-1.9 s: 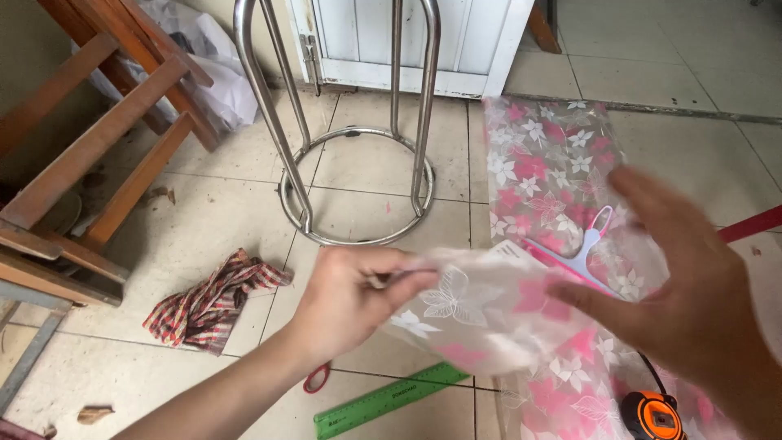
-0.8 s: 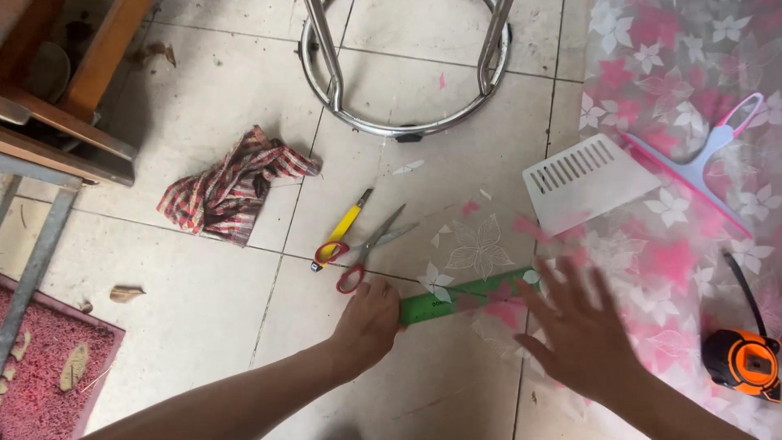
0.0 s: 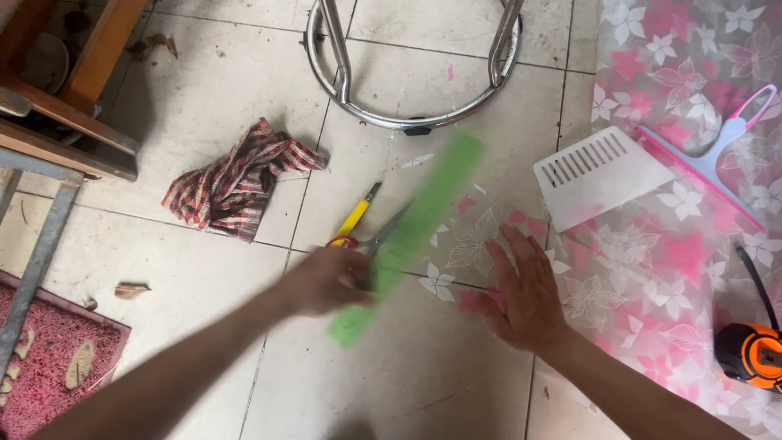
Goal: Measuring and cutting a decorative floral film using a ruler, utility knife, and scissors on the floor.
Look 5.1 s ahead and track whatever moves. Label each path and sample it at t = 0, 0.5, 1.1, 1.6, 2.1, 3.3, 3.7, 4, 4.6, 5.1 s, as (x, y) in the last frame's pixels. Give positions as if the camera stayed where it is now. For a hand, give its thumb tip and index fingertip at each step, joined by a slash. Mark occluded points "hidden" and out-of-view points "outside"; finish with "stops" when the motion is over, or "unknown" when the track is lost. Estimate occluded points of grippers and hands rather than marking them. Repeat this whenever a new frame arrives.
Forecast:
small floral film piece: (491, 254) (498, 243) (493, 225) (495, 230) (496, 226) (494, 223) (499, 228) stops
green ruler: (407, 238) (452, 255) (442, 244) (439, 243) (440, 241) (440, 236) (446, 230) stops
red-handled scissors: (373, 242) (373, 242) (390, 221) (348, 213) (308, 193) stops
yellow utility knife: (354, 218) (354, 218) (354, 218) (354, 218) (353, 214) (422, 227) (433, 232) (429, 234) (434, 233) (422, 252)
left hand: (371, 304)/(369, 286) (423, 305)/(412, 274) (409, 263)/(427, 242) (359, 207)/(366, 175) (349, 227)/(344, 208) (426, 235)/(413, 244) (419, 261)/(421, 269) (431, 249)/(420, 255) (427, 250)/(420, 258) (407, 273)/(408, 271)
right hand: (474, 295)/(486, 240) (426, 278)/(468, 211) (437, 256)/(451, 198) (430, 252)/(452, 201) (433, 250)/(454, 198) (432, 247)/(454, 198) (441, 236)/(455, 201) stops

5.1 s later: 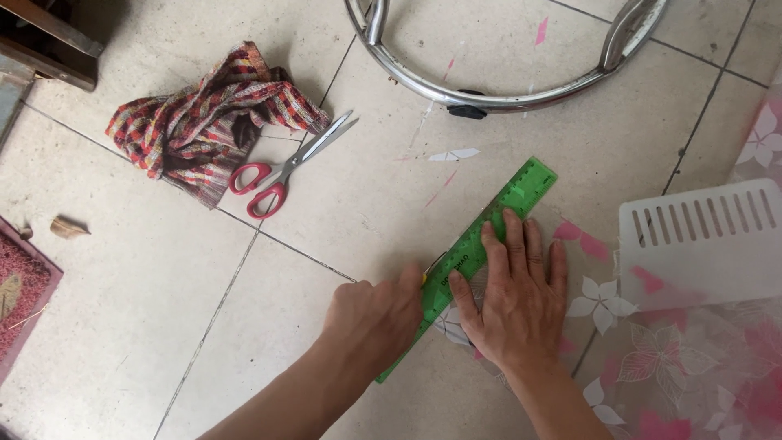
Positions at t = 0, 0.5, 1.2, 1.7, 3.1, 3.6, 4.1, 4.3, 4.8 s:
yellow utility knife: (424, 277) (398, 314) (437, 191) (425, 185) (463, 222) (452, 204) (439, 201) (444, 193) (456, 190)
left hand: (396, 299)/(399, 297) (366, 335)/(373, 329) (453, 238)/(432, 195) (441, 245)/(427, 164) (460, 246)/(453, 223) (437, 210)/(440, 194) (451, 238)/(442, 231) (459, 236)/(442, 219) (469, 209)/(474, 178)

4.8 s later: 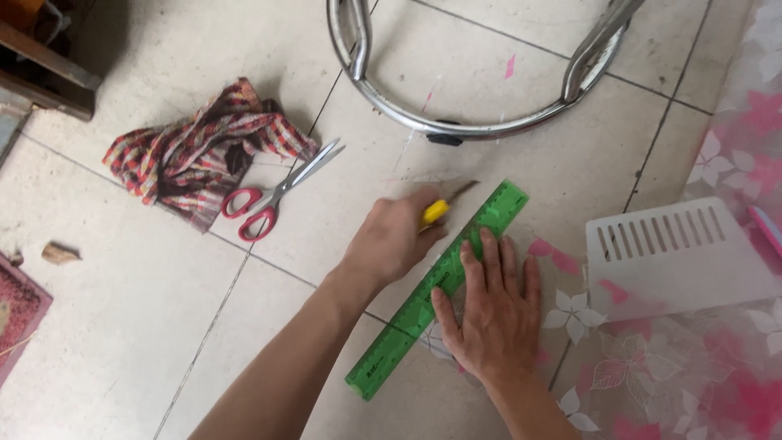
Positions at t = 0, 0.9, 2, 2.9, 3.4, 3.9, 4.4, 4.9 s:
small floral film piece: (513, 301) (517, 298) (516, 306) (515, 306) (513, 302) (522, 301) (538, 286) outside
green ruler: (436, 288) (488, 221) (455, 272) (441, 291) (440, 292) (439, 293) (447, 286) outside
yellow utility knife: (433, 214) (465, 231) (437, 266) (365, 272) (320, 231) stops
left hand: (445, 231)/(449, 203) (450, 254)/(445, 250) (431, 291)/(419, 291) (368, 279)/(350, 288) (440, 225)/(430, 223) (430, 155)/(439, 152) (458, 232)/(457, 212) unknown
right hand: (436, 289)/(468, 243) (445, 302)/(469, 247) (440, 293)/(470, 247) (440, 293)/(471, 250) (440, 291)/(471, 250) (442, 292)/(472, 249) (471, 266)/(495, 262) unknown

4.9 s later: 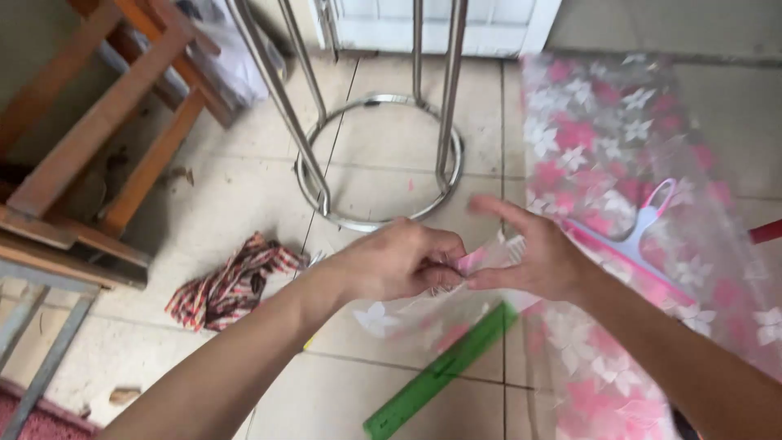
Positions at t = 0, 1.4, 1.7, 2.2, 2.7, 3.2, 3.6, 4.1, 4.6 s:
small floral film piece: (446, 299) (520, 357) (472, 376) (466, 397) (505, 325) (498, 348) (574, 353) (619, 372) (598, 377)
green ruler: (442, 370) (413, 436) (409, 438) (404, 433) stops
red-handled scissors: (282, 336) (282, 336) (282, 336) (282, 336) (282, 336) (274, 360) (291, 318) (387, 274) (348, 330)
yellow utility knife: (309, 341) (309, 341) (309, 341) (309, 341) (328, 370) (309, 380) stops
left hand: (454, 282)/(458, 272) (418, 408)/(401, 374) outside (312, 398)/(303, 366) (321, 376)/(320, 354) (269, 384)/(261, 354) (279, 302)/(313, 309) (392, 341)/(414, 276) (305, 387)/(364, 317)
right hand: (471, 291)/(477, 202) (581, 287)/(573, 291) (504, 319)/(499, 319) (513, 352)/(512, 347) (583, 316)/(562, 295) (539, 299)/(537, 277) (637, 314)/(623, 277) (683, 329)/(676, 290) (678, 336)/(659, 298)

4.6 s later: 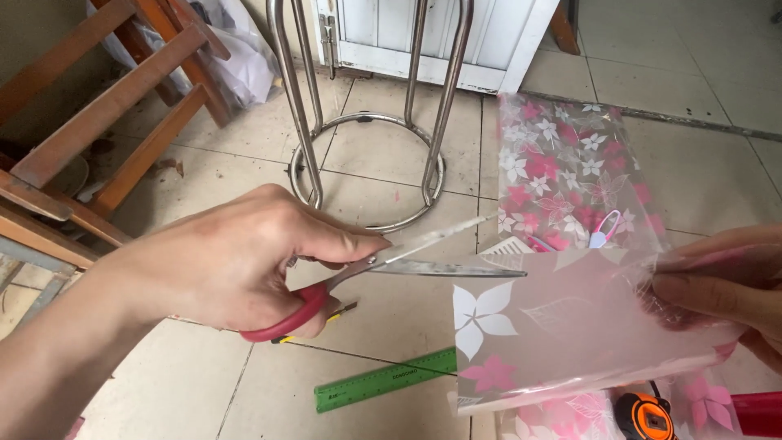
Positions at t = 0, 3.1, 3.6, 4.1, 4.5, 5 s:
red-handled scissors: (370, 262) (384, 277) (389, 278) stops
left hand: (330, 310)/(389, 248) (333, 300)/(390, 280) (332, 296)/(414, 280) (334, 298)/(409, 286) (344, 293)/(417, 282) (343, 299)/(415, 276)

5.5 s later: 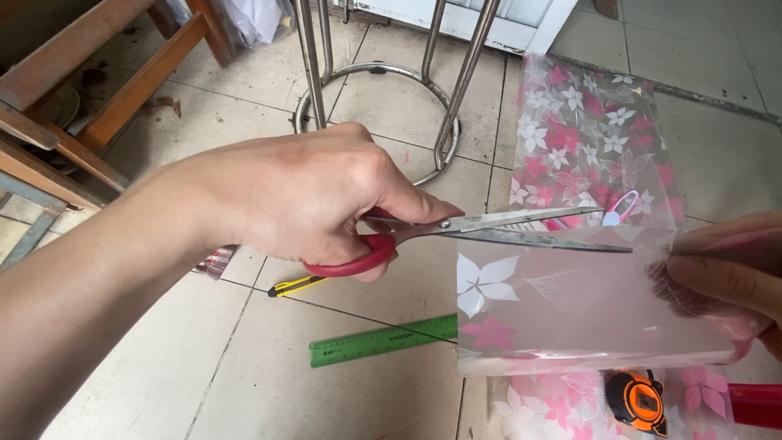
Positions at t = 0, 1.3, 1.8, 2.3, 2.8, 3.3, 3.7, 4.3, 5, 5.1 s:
small floral film piece: (593, 299) (584, 301) (582, 309) (578, 308) (581, 308) (584, 305) (589, 304) (598, 320) (574, 308) (572, 307)
red-handled scissors: (445, 225) (439, 224) (430, 220) (436, 222) (433, 218) (425, 220) (414, 124) (414, 238) (427, 233) (427, 232)
left hand: (370, 245)/(453, 229) (365, 245)/(461, 232) (364, 233)/(441, 228) (358, 240)/(461, 230) (346, 230)/(442, 227) (352, 238)/(447, 230) (417, 216)/(454, 145) (340, 271)/(421, 240) (366, 264)/(448, 221) (365, 264)/(453, 221)
right hand: (679, 271)/(673, 239) (664, 258)/(660, 245) (664, 264)/(663, 238) (659, 266)/(655, 240) (663, 264)/(654, 237) (670, 262)/(661, 233) (682, 269)/(669, 245) (686, 270)/(666, 260) (657, 276)/(650, 248) (655, 274)/(646, 246)

